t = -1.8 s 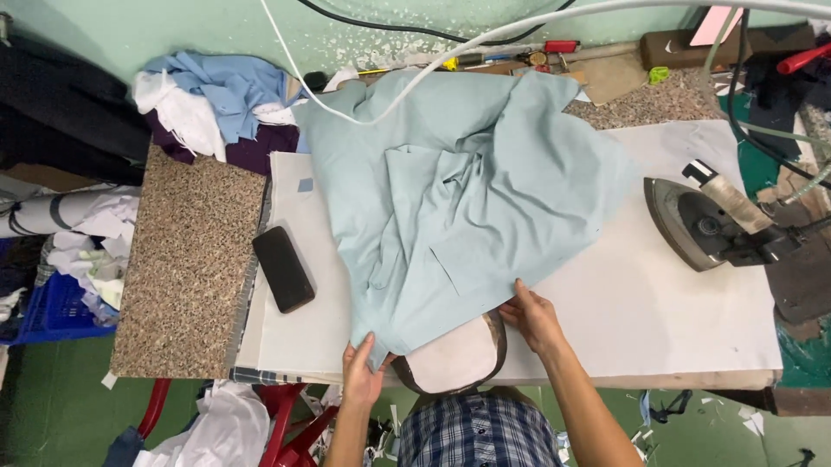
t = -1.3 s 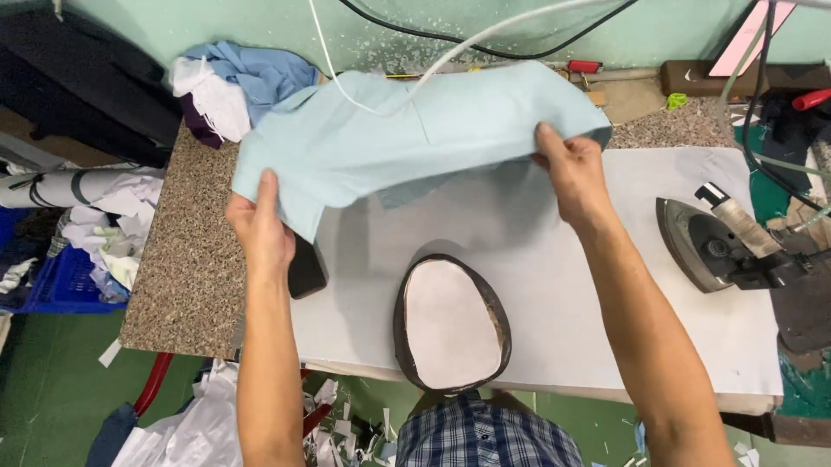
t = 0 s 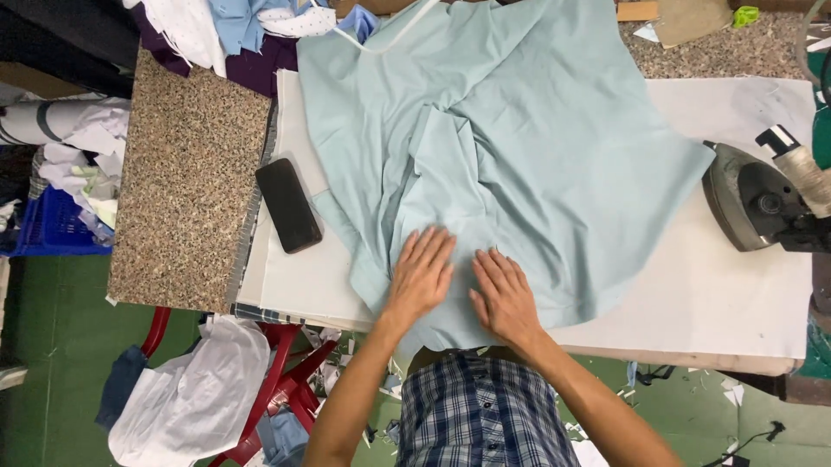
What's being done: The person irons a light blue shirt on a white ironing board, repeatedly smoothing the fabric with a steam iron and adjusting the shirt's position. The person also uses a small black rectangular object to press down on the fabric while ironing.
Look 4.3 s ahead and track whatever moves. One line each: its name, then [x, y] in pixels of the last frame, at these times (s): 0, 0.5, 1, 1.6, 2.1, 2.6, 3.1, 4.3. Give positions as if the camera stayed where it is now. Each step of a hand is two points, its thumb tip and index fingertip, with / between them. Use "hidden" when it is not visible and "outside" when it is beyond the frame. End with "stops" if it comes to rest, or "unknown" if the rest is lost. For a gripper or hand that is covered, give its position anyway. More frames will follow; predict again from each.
light blue shirt: [487, 169] [486, 166] [489, 168] [489, 168] [468, 155] [480, 163] [477, 159] [481, 165]
steam iron: [766, 198] [766, 198] [773, 201] [770, 224] [460, 299] [462, 274] [481, 266] [476, 267]
left hand: [455, 262]/[457, 236] [468, 276]/[461, 238] [582, 361]/[581, 307] [376, 357]/[362, 348] [399, 311]/[394, 314] [395, 307]/[395, 319] [393, 308]/[394, 321] [392, 316]/[395, 327]
right hand: [471, 290]/[473, 260] [467, 285]/[476, 252] [802, 228]/outside [761, 192]/[773, 184] [426, 300]/[447, 277] [432, 285]/[453, 263] [453, 274]/[473, 249] [453, 275]/[472, 250]

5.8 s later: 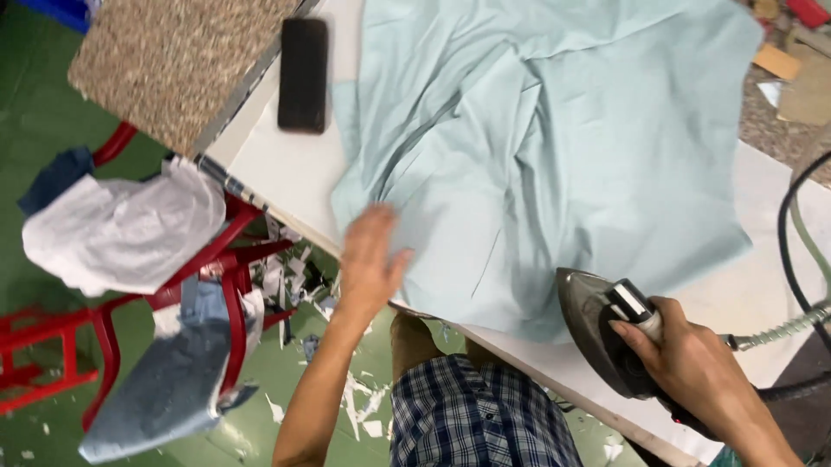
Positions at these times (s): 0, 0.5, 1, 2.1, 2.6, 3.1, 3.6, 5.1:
light blue shirt: [539, 149] [539, 149] [539, 149] [539, 149] [539, 149] [539, 149] [539, 149] [539, 121]
steam iron: [623, 335] [550, 290] [460, 204] [480, 244] [501, 284] [669, 392] [728, 380] [722, 386]
left hand: [410, 249]/[400, 210] [442, 211]/[446, 147] [409, 237]/[429, 138] [397, 334]/[398, 272] [358, 327]/[353, 258] [518, 282]/[514, 221] [349, 223]/[333, 196] [351, 208]/[352, 196]
right hand: [621, 328]/[651, 308] [554, 288]/[584, 275] [446, 173]/[480, 192] [449, 254]/[479, 235] [462, 311]/[480, 285] [698, 378]/[711, 386] [691, 415]/[781, 416] [404, 265]/[451, 247]

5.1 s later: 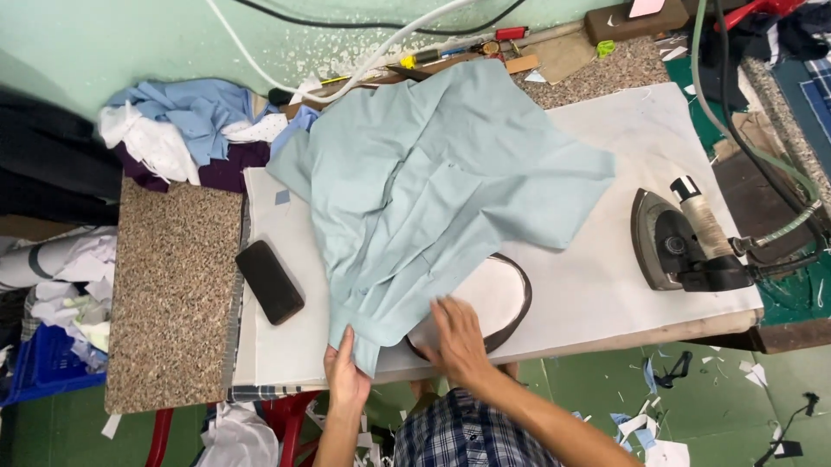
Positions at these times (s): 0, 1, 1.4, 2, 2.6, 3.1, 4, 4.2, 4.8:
light blue shirt: [428, 188] [429, 210] [436, 210] stops
steam iron: [686, 241] [686, 241] [686, 241] [679, 238] [463, 264] [425, 264] [474, 257] [479, 274] [476, 261]
left hand: [350, 328]/[348, 322] [422, 330]/[401, 300] [476, 307]/[449, 274] [460, 290]/[437, 259] [456, 310]/[414, 295] [468, 305]/[413, 304] [444, 308]/[411, 271] [446, 327]/[405, 271] [449, 338]/[415, 274]
right hand: [418, 340]/[433, 300] [517, 296]/[520, 264] [551, 288]/[554, 261] [683, 210]/[696, 212] [450, 269]/[453, 245] [401, 276]/[410, 256] [451, 250]/[475, 241] [458, 259]/[486, 254] [462, 242]/[488, 244]

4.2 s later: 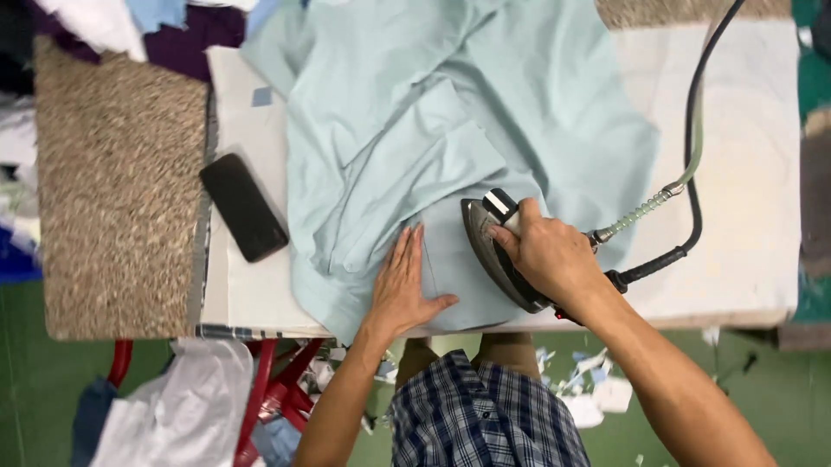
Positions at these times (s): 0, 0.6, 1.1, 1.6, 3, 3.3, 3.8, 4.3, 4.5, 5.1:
light blue shirt: [454, 149] [454, 149] [454, 149] [454, 149] [454, 149] [454, 149] [454, 149] [454, 149] [465, 152] [462, 92]
steam iron: [515, 253] [515, 236] [541, 258] [592, 288] [569, 269] [588, 270] [739, 224] [752, 226] stops
left hand: [459, 301]/[418, 228] [460, 312]/[428, 233] [460, 311]/[427, 234] [458, 320]/[423, 237] [442, 327]/[413, 265] [442, 326]/[411, 267] [586, 290]/[552, 242] [345, 322]/[299, 322] [350, 303]/[310, 311] [265, 179]/[226, 140]
right hand: [494, 231]/[527, 228] [504, 211]/[534, 217] [533, 238]/[560, 244] [583, 277]/[610, 266] [555, 324]/[553, 283] [589, 316]/[593, 291] [758, 195]/[786, 195] [689, 265]/[708, 248] [549, 303]/[566, 269] [788, 194]/[782, 149]

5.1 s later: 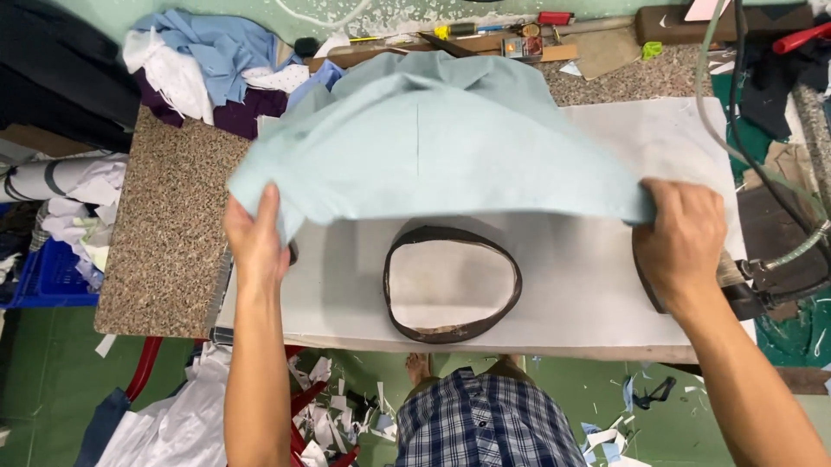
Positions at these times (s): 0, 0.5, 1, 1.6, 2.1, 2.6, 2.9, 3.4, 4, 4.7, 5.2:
light blue shirt: [435, 149] [451, 219] stops
steam iron: [708, 275] [708, 275] [708, 275] [708, 275] [680, 264] [705, 261] [590, 250] [466, 294] [488, 281] [518, 264] [509, 244]
left hand: [273, 184]/[254, 163] [315, 347]/[308, 333] [318, 348]/[301, 341] [466, 303]/[445, 267] [503, 300]/[479, 256] [460, 307]/[439, 282] [423, 302]/[391, 272] [423, 333]/[368, 276] [432, 335]/[373, 277] [430, 334]/[377, 276] [431, 332]/[389, 277]
right hand: [664, 218]/[647, 182] [597, 353]/[574, 333] [552, 359]/[550, 332] [473, 261]/[478, 234] [686, 243]/[728, 226] [695, 238]/[708, 216] [580, 248]/[583, 218] [412, 301]/[429, 280] [448, 289]/[460, 268] [501, 278]/[476, 257] [486, 247]/[469, 241]

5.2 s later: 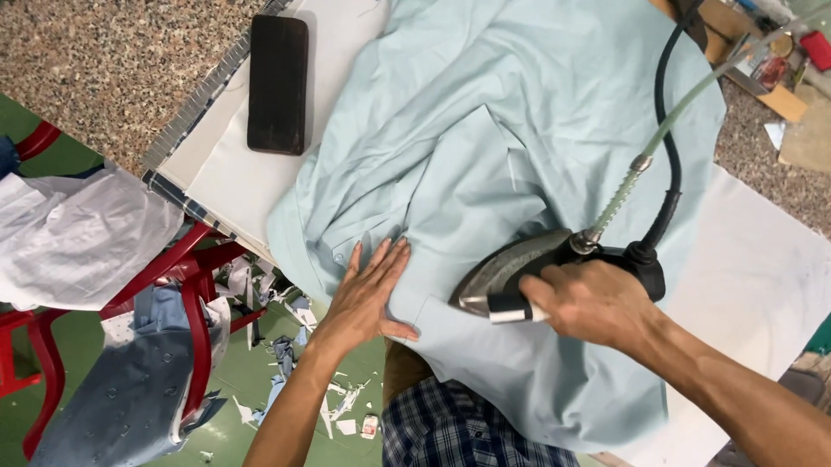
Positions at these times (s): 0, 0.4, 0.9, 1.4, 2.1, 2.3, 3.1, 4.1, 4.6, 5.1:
steam iron: [548, 279] [582, 326] [645, 421] [531, 396] [530, 379] [529, 376] [675, 461] [586, 347] [622, 386] outside
small black rectangular block: [278, 84] [278, 84] [278, 84] [278, 84] [280, 59] [238, 93] [489, 362] [430, 333] stops
left hand: [421, 348]/[407, 251] [423, 349]/[408, 251] [418, 349]/[391, 282] [456, 362]/[426, 297] [305, 95]/[246, 51] [255, 92]/[229, 79] [485, 375]/[525, 364] [438, 351]/[451, 322] [439, 355]/[453, 325] [430, 349]/[448, 321]
right hand: [544, 301]/[529, 279] [580, 327]/[595, 309] [616, 399]/[644, 372] [493, 376]/[521, 352] [478, 356]/[509, 336] [476, 357]/[504, 335] [649, 419]/[667, 422] [555, 303]/[584, 304] [588, 327]/[610, 328] [571, 420]/[593, 426]

